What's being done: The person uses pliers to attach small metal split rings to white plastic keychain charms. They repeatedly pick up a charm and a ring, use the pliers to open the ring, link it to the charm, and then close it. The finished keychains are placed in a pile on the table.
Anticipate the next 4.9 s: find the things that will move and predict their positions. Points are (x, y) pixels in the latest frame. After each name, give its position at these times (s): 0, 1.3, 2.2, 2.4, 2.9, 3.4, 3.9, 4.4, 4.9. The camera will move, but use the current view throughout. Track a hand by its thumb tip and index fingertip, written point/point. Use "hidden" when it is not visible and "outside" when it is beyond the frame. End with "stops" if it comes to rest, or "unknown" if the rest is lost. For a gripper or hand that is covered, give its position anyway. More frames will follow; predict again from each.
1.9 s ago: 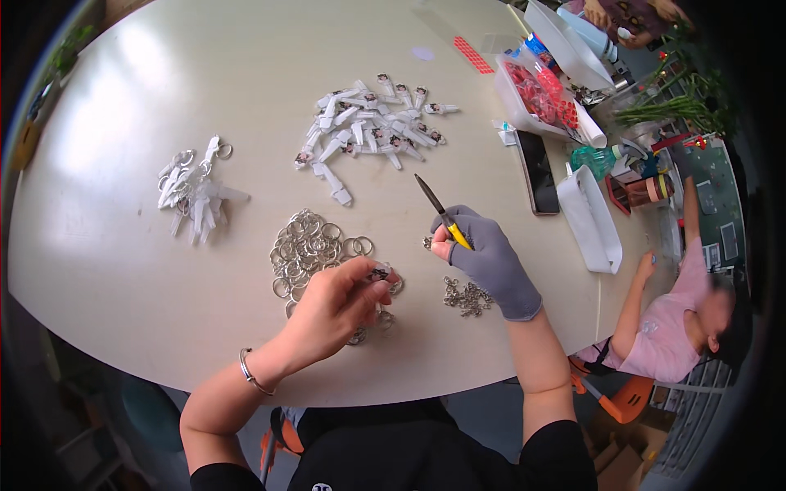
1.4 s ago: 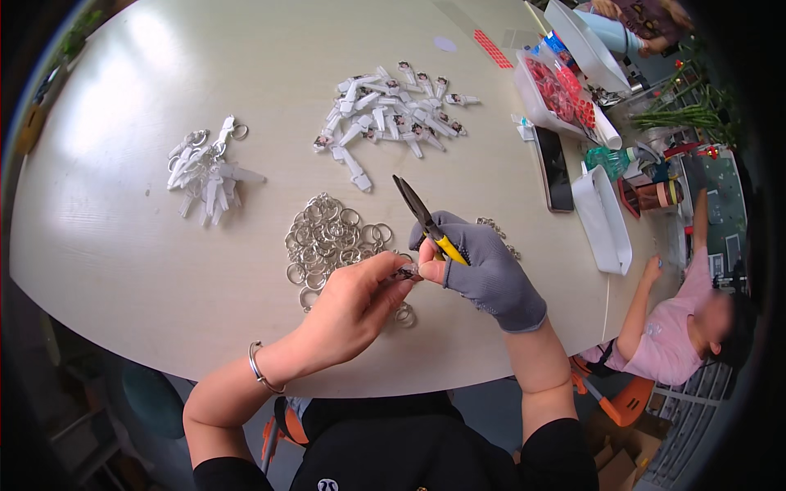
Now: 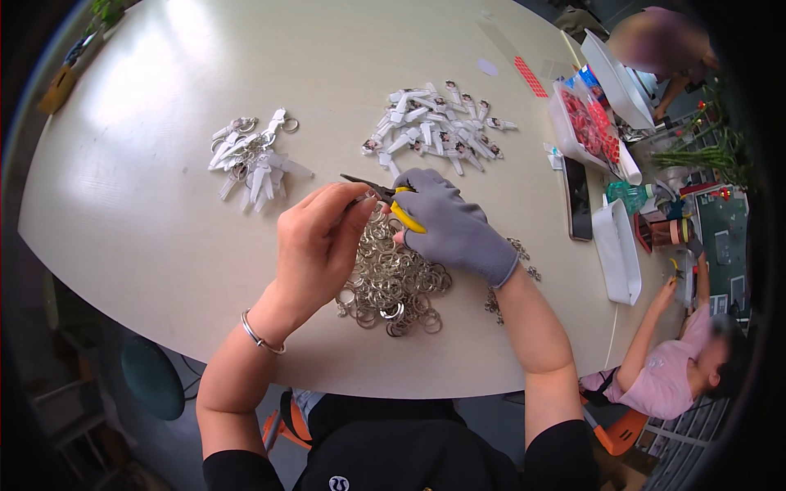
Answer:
yellow-handled pliers: (391, 196) (465, 206) (471, 209) (471, 210) (493, 257) (466, 308) (460, 319) (465, 315) (469, 326)
left hand: (365, 205)/(366, 197) (412, 265)/(423, 251) (419, 272)/(429, 255) (420, 272)/(429, 254) (401, 269)/(424, 249) (403, 277)/(426, 258) (390, 280)/(417, 259) (396, 280)/(420, 261) (402, 288)/(429, 278)
right hand: (397, 234)/(399, 212) (471, 235)/(451, 249) (476, 244)/(454, 256) (477, 244)/(458, 254) (480, 302)/(474, 279) (459, 343)/(479, 322) (454, 349)/(475, 331) (457, 337)/(476, 321) (462, 354)/(482, 335)

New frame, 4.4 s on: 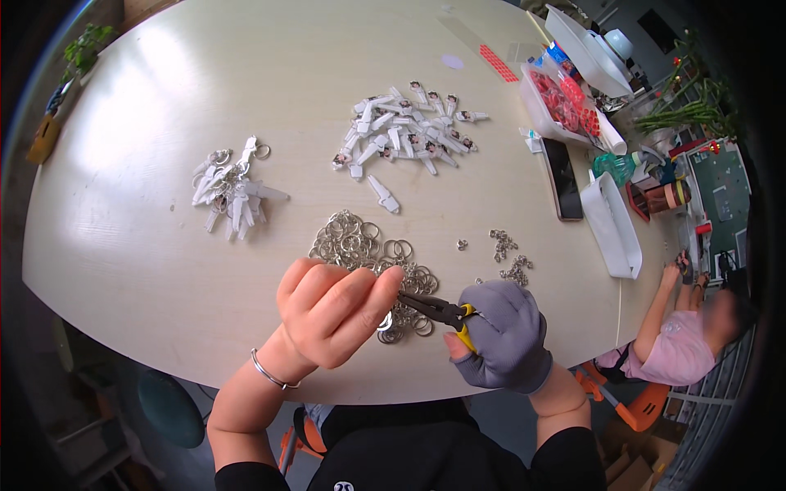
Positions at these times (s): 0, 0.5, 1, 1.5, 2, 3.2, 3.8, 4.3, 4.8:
yellow-handled pliers: (452, 315) (456, 326) (458, 331) (458, 334) (454, 329) (408, 209) (465, 218) (478, 214) (480, 221)
white plastic figure charm: (384, 195) (384, 195) (384, 195) (384, 195) (384, 195) (380, 231) hidden hidden hidden
left hand: (375, 290)/(392, 269) (381, 297)/(400, 285) (377, 297)/(397, 286) (383, 297)/(403, 280) (387, 312)/(400, 291) (361, 247)/(374, 218) (376, 253)/(382, 244) (382, 256)/(387, 247) (384, 264)/(395, 251)
right hand: (446, 338)/(464, 320) (453, 354)/(470, 334) (453, 354)/(484, 346) (452, 357)/(475, 347) (444, 352)/(465, 341) (396, 235)/(411, 226) (470, 246)/(472, 237) (481, 236)/(484, 232) (483, 247)/(488, 242)

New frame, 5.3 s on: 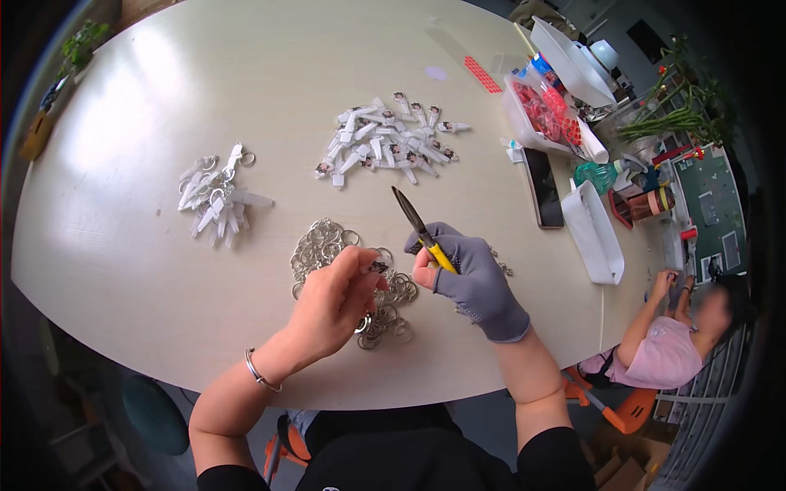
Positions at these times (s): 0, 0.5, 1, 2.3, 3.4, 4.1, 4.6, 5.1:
yellow-handled pliers: (425, 238) (407, 222) (401, 247) (400, 229) (418, 235) (429, 297) (430, 327) (427, 333)
metal key ring with chain: hidden hidden hidden (396, 243) (418, 278) (414, 325) hidden hidden
left hand: (372, 279)/(377, 264) (378, 288)/(378, 265) (386, 300)/(385, 288) (358, 258)/(354, 250) (383, 293)/(383, 281) (368, 297)/(369, 285) (361, 308)/(365, 295) (360, 313)/(368, 299)
right hand: (415, 272)/(421, 273) (395, 259)/(399, 263) (396, 281)/(398, 280) (396, 250)/(403, 250) (423, 281)/(414, 285) (417, 335)/(417, 329) (411, 367)/(436, 335) (408, 362)/(445, 345)

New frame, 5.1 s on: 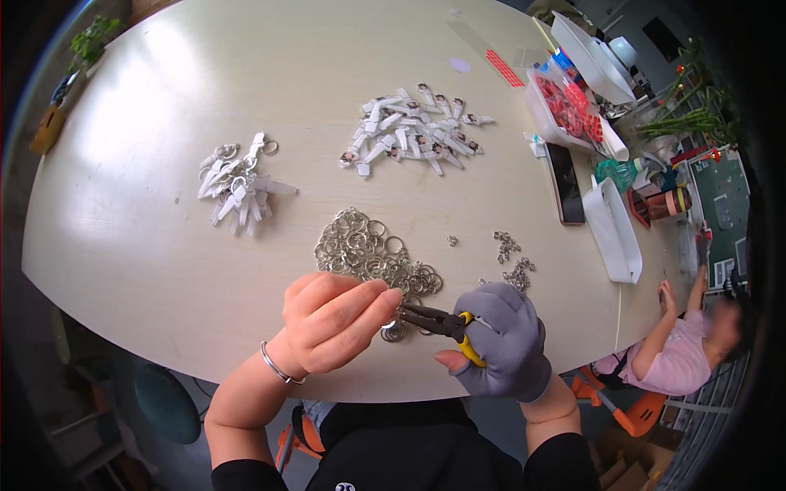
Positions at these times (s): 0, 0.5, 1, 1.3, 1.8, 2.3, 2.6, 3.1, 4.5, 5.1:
yellow-handled pliers: (452, 325) (456, 330) (460, 334) (458, 326) (464, 328) (463, 330) (463, 329) (458, 310) (453, 218) (453, 217)
white plastic figure charm: hidden hidden hidden hidden hidden hidden hidden hidden (365, 189) (372, 228)
left hand: (386, 304)/(396, 290) (380, 307)/(397, 292) (383, 306)/(402, 296) (375, 301)/(398, 289) (369, 304)/(395, 288) (370, 305)/(397, 289) (369, 305)/(396, 289) (381, 283)/(392, 274) (358, 199)/(366, 179) (366, 237)/(372, 215)
right hand: (432, 355)/(470, 338) (437, 356)/(471, 343) (451, 358)/(484, 351) (451, 340)/(474, 331) (457, 352)/(483, 342) (455, 353)/(484, 344) (454, 353)/(483, 344) (453, 336)/(475, 325) (458, 239)/(462, 235) (458, 239)/(463, 233)

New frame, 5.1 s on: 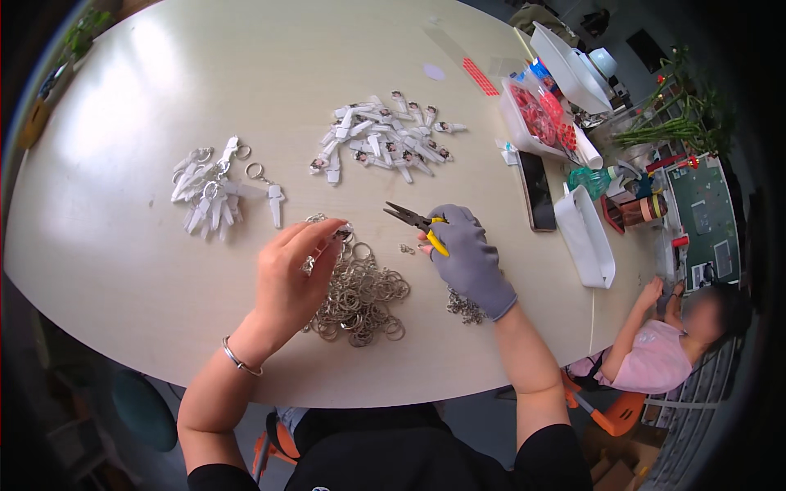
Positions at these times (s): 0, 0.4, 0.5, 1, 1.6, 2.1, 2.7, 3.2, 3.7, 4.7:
yellow-handled pliers: (422, 223) (421, 225) (420, 225) (394, 221) (383, 226) (380, 235) (360, 225) (402, 220) (408, 213) (425, 215)
white plastic figure charm: (340, 234) (354, 247) (354, 251) (360, 261) (355, 270) (335, 254) (310, 232) hidden hidden hidden
metal key ring with chain: hidden hidden hidden hidden hidden hidden hidden (395, 252) (404, 269) (406, 269)
left hand: (334, 243)/(340, 222) (347, 256)/(354, 237) (348, 260)/(355, 241) (359, 273)/(360, 254) (375, 279)/(355, 264) (365, 282)/(360, 273) (320, 231)/(314, 226) (349, 254)/(345, 246) (370, 282)/(370, 271) (363, 288)/(367, 275)
right hand: (428, 246)/(432, 240) (427, 251)/(433, 245) (424, 249)/(430, 244) (381, 254)/(383, 254) (376, 263)/(377, 262) (378, 269)/(382, 267) (368, 258)/(378, 241) (392, 241)/(397, 251) (403, 236)/(393, 256) (414, 244)/(404, 255)

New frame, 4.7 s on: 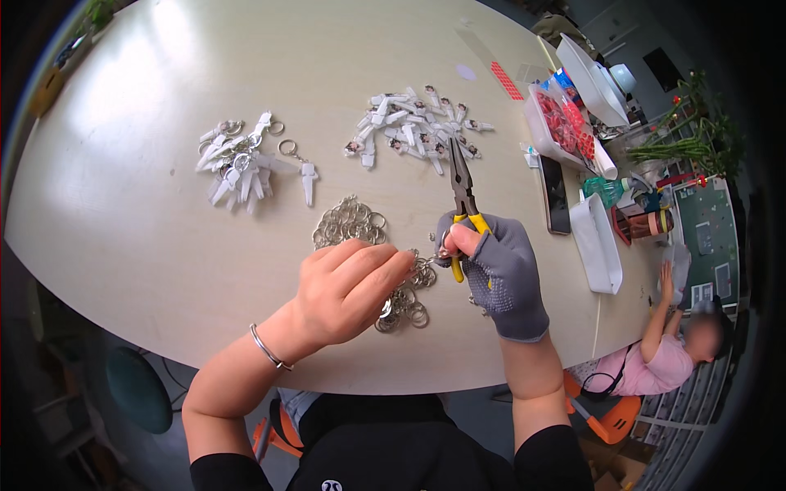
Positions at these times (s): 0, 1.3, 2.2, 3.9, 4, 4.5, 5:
yellow-handled pliers: (464, 203) (446, 312) (451, 308) (435, 219) (439, 221) (474, 238) (466, 242)
white plastic figure charm: (357, 141) (357, 141) (357, 141) (375, 158) (377, 177) (424, 257) (431, 272)
left hand: (398, 270)/(408, 256) (382, 285)/(399, 267) (374, 279)/(404, 273) (365, 169)/(356, 157) (375, 188)/(366, 176) (419, 261)/(414, 251) (420, 278)/(420, 271)
right hand: (454, 229)/(440, 241) (435, 335)/(460, 322) (445, 325)/(467, 313) (436, 242)/(443, 239) (439, 244)/(445, 240) (451, 257)/(456, 257) (446, 272)/(450, 271)

